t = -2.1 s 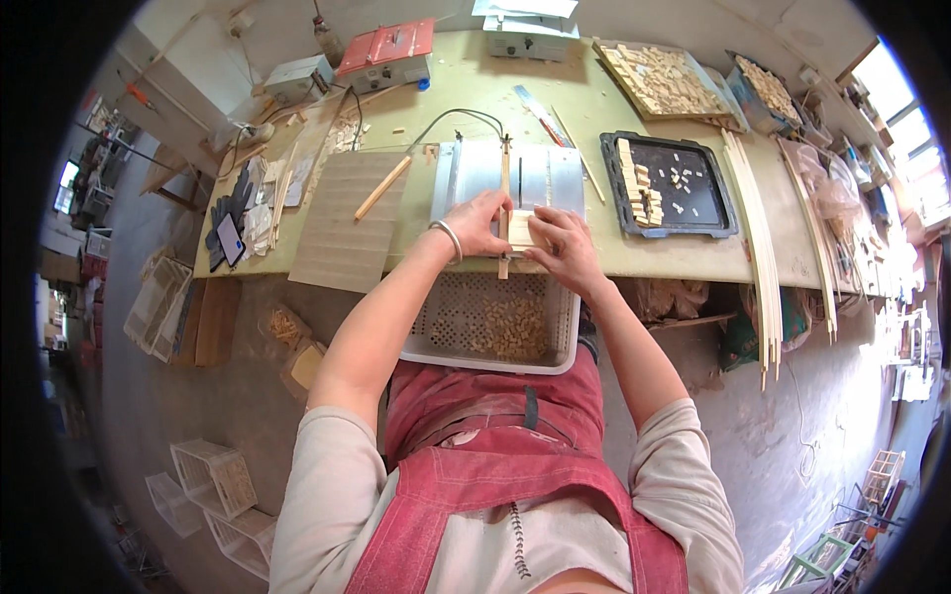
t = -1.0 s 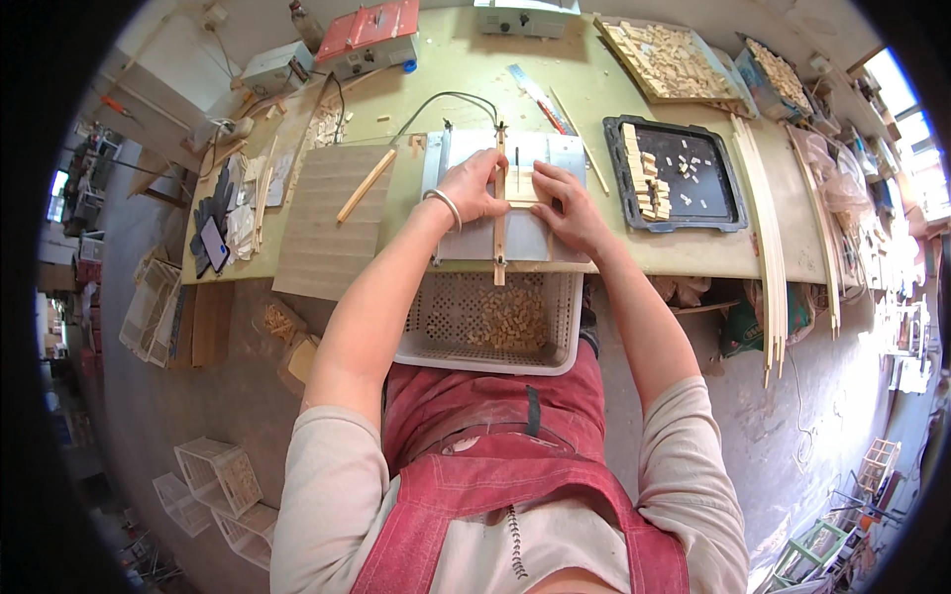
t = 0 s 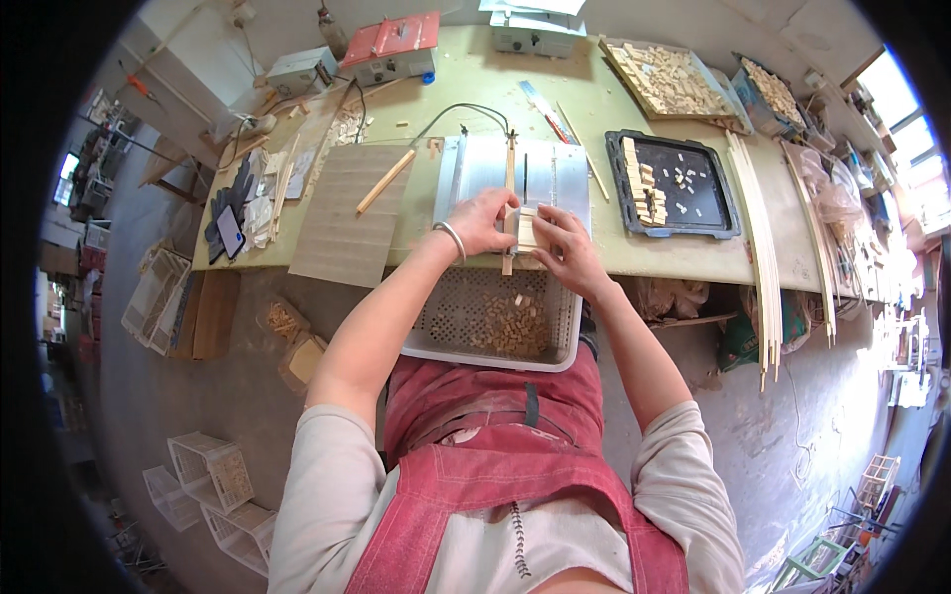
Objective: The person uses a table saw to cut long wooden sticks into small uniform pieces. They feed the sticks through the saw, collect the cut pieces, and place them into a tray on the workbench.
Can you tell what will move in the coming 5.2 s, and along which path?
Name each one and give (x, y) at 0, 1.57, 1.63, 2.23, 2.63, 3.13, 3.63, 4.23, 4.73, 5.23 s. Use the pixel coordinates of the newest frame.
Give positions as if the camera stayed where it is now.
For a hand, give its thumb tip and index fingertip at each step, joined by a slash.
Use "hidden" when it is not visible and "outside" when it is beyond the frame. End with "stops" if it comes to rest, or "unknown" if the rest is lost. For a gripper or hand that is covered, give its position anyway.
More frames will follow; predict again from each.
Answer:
right hand: (535, 254)/(534, 218) (543, 261)/(544, 242) (543, 262)/(543, 244) (546, 246)/(548, 242) (574, 280)/(577, 278) (543, 256)/(566, 211) (539, 240)/(540, 200) (539, 240)/(536, 205) (543, 244)/(549, 223) (541, 243)/(542, 209)

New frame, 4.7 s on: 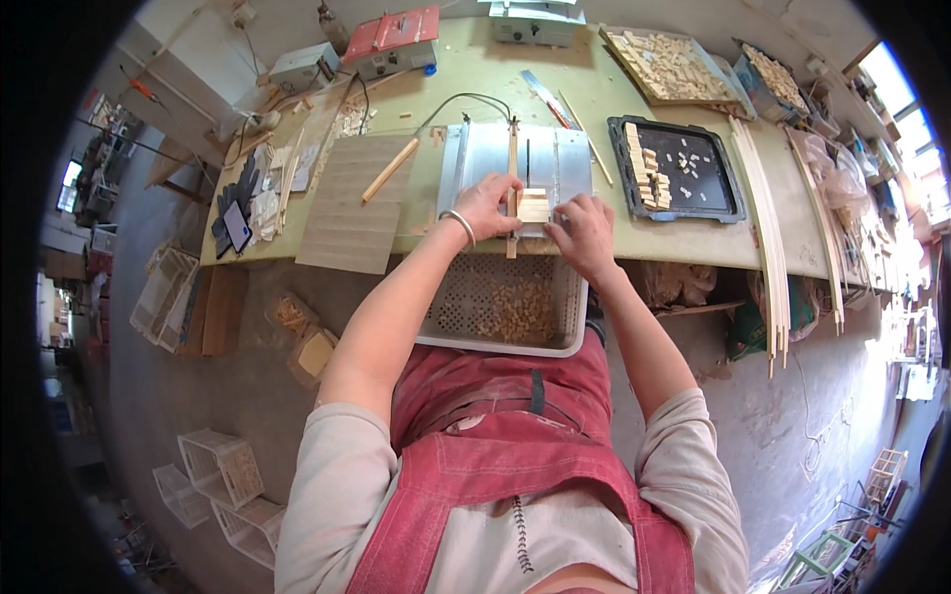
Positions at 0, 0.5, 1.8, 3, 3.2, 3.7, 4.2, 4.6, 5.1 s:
left hand: (518, 227)/(517, 193) (519, 226)/(519, 191) (517, 210)/(515, 180) (516, 228)/(513, 207) (519, 232)/(518, 213) (518, 231)/(518, 196) (516, 230)/(516, 196) (515, 225)/(516, 193) (514, 208)/(514, 177)
right hand: (548, 228)/(554, 208) (546, 228)/(547, 194) (541, 210)/(540, 180) (546, 213)/(548, 185) (544, 229)/(547, 195) (532, 229)/(533, 198) (540, 228)/(537, 198) (539, 226)/(534, 198) (538, 209)/(533, 186)

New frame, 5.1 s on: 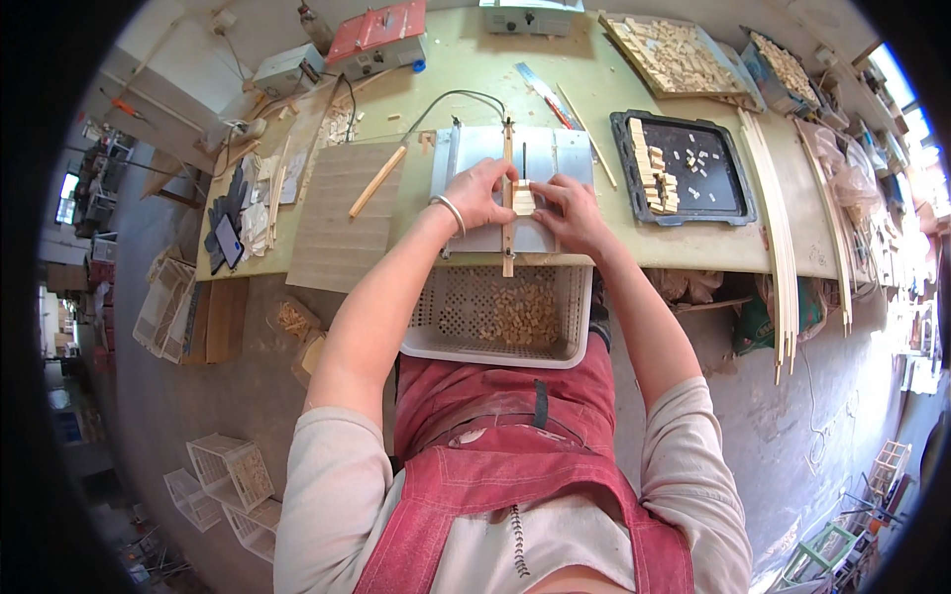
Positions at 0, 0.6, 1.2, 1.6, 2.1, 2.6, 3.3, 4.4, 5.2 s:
bunch of short wooden pieces: (523, 198) (522, 180) (525, 207) (526, 213) (527, 215) (529, 222) (575, 240) (658, 219) (658, 219)
black plastic tray: (684, 168) (684, 168) (684, 168) (684, 168) (684, 168) (684, 168) (684, 168) (679, 169) (669, 192)
left hand: (511, 216)/(511, 182) (511, 197)/(510, 165) (512, 225)/(510, 190) (514, 235)/(511, 198) (515, 237)/(512, 201) (515, 242)/(513, 204) (516, 262)/(515, 253) (499, 363)/(503, 350) (495, 371)/(495, 360)
right hand: (536, 216)/(531, 192) (535, 198)/(530, 173) (536, 220)/(532, 190) (538, 234)/(539, 195) (536, 230)/(538, 197) (534, 235)/(538, 207) (577, 256)/(584, 224) (698, 225)/(693, 215) (656, 246)/(656, 245)

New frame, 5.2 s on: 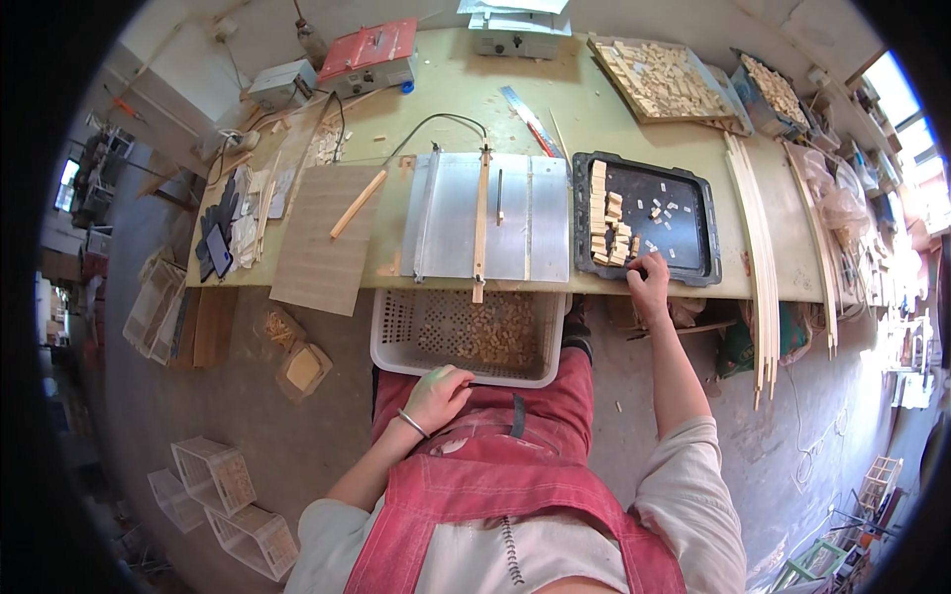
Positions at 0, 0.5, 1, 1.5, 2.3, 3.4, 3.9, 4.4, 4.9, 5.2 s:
bundle of long wooden sticks: (758, 252) (758, 252) (754, 259) (744, 257) (737, 258) (746, 234) (591, 131) (652, 46) (570, 57) (580, 87)
few long wooden sticks: hidden hidden hidden hidden (728, 284) (728, 263) (732, 275) stops
left hand: (468, 391)/(468, 380) (465, 392)/(468, 381) (468, 389)/(473, 380) (464, 386)/(470, 378) (468, 387)/(473, 379) (492, 386)/(498, 375) (619, 330)/(627, 328) (589, 251)/(601, 252) (538, 233)/(548, 226) (537, 266)/(558, 254)
right hand: (633, 271)/(633, 269) (714, 314)/(729, 303) (751, 310)/(742, 318) (755, 325)/(740, 320) (719, 311)/(709, 314) (721, 314)/(729, 320) (556, 368)/(594, 333) (531, 167)/(487, 120) (475, 147)/(463, 144) (522, 97)/(504, 114)

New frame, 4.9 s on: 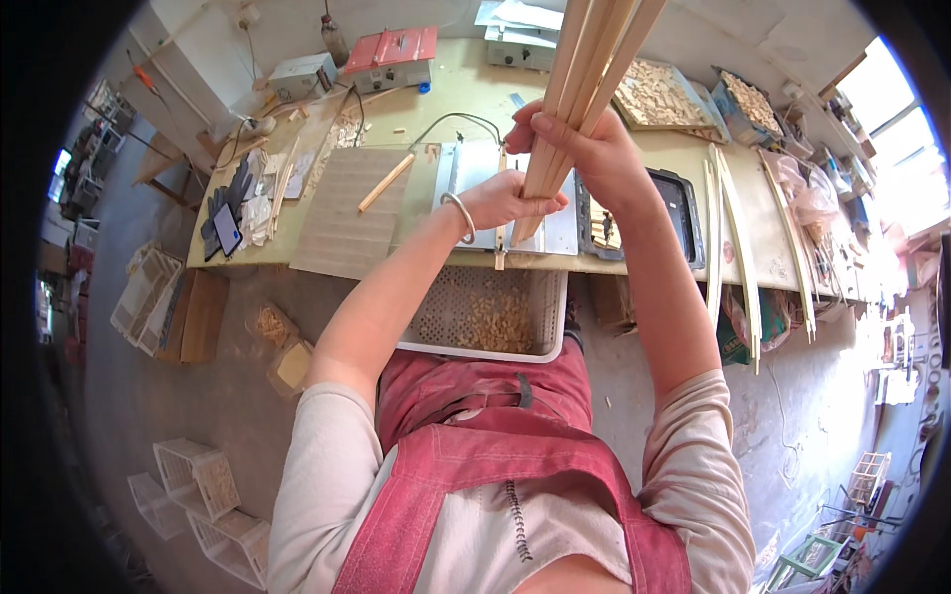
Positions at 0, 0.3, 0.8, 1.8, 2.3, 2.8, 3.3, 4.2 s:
bundle of long wooden sticks: (591, 67) (600, 89) (618, 218) (613, 258) (600, 255) (588, 256) (737, 205) (704, 139)
single long wooden stick: (718, 238) (718, 238) (718, 238) (723, 264) (619, 265) hidden hidden hidden
left hand: (559, 206)/(564, 204) (563, 228)/(576, 223) (580, 317)/(589, 320) (595, 336)/(600, 339) (597, 321)/(601, 323) (583, 323)/(588, 325) (592, 322)/(602, 315) (562, 226)/(549, 170)
right hand: (538, 116)/(521, 117) (573, 86)/(553, 99) (656, 191)/(637, 198) (717, 319)/(714, 323) (587, 368)/(582, 371) (582, 360)/(586, 357) (727, 224)/(667, 176) (667, 129)/(652, 124)

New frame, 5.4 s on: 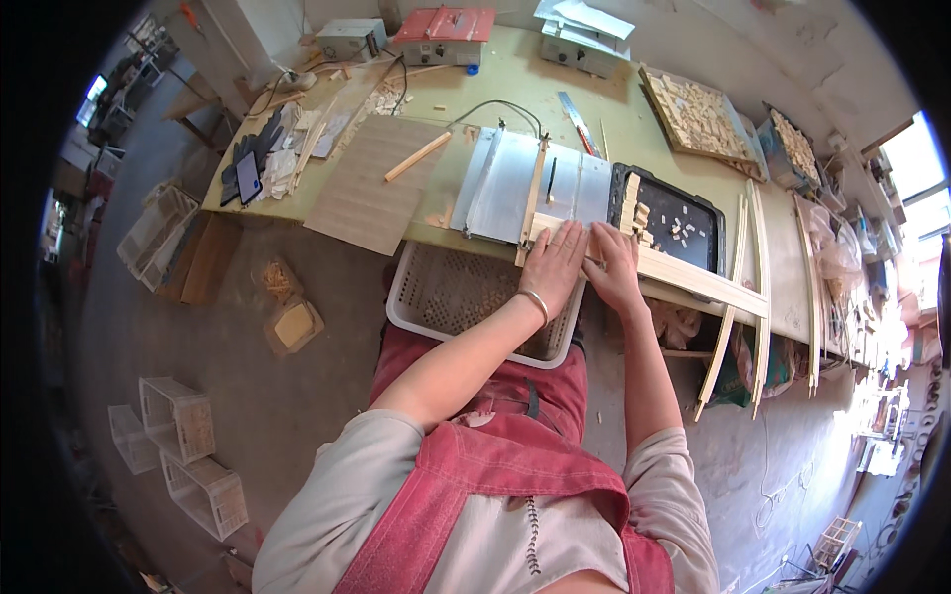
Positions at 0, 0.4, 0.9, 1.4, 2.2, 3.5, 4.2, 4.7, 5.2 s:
bundle of long wooden sticks: (661, 267) (661, 266) (662, 264) (664, 257) (666, 248) (666, 231) (670, 249) (665, 266) (665, 266)
left hand: (571, 263)/(581, 230) (536, 232)/(539, 221) (534, 236)/(536, 227) (523, 249)/(516, 225) (524, 248)/(517, 228) (522, 247)/(515, 225) (510, 240)/(508, 219) stops
right hand: (587, 257)/(594, 224) (574, 255)/(583, 226) (552, 247)/(564, 219) (564, 236)/(574, 211) (567, 229)/(576, 204) (567, 210)/(577, 187) (555, 221)/(568, 201) (543, 247)/(557, 223) (543, 246)/(556, 220)

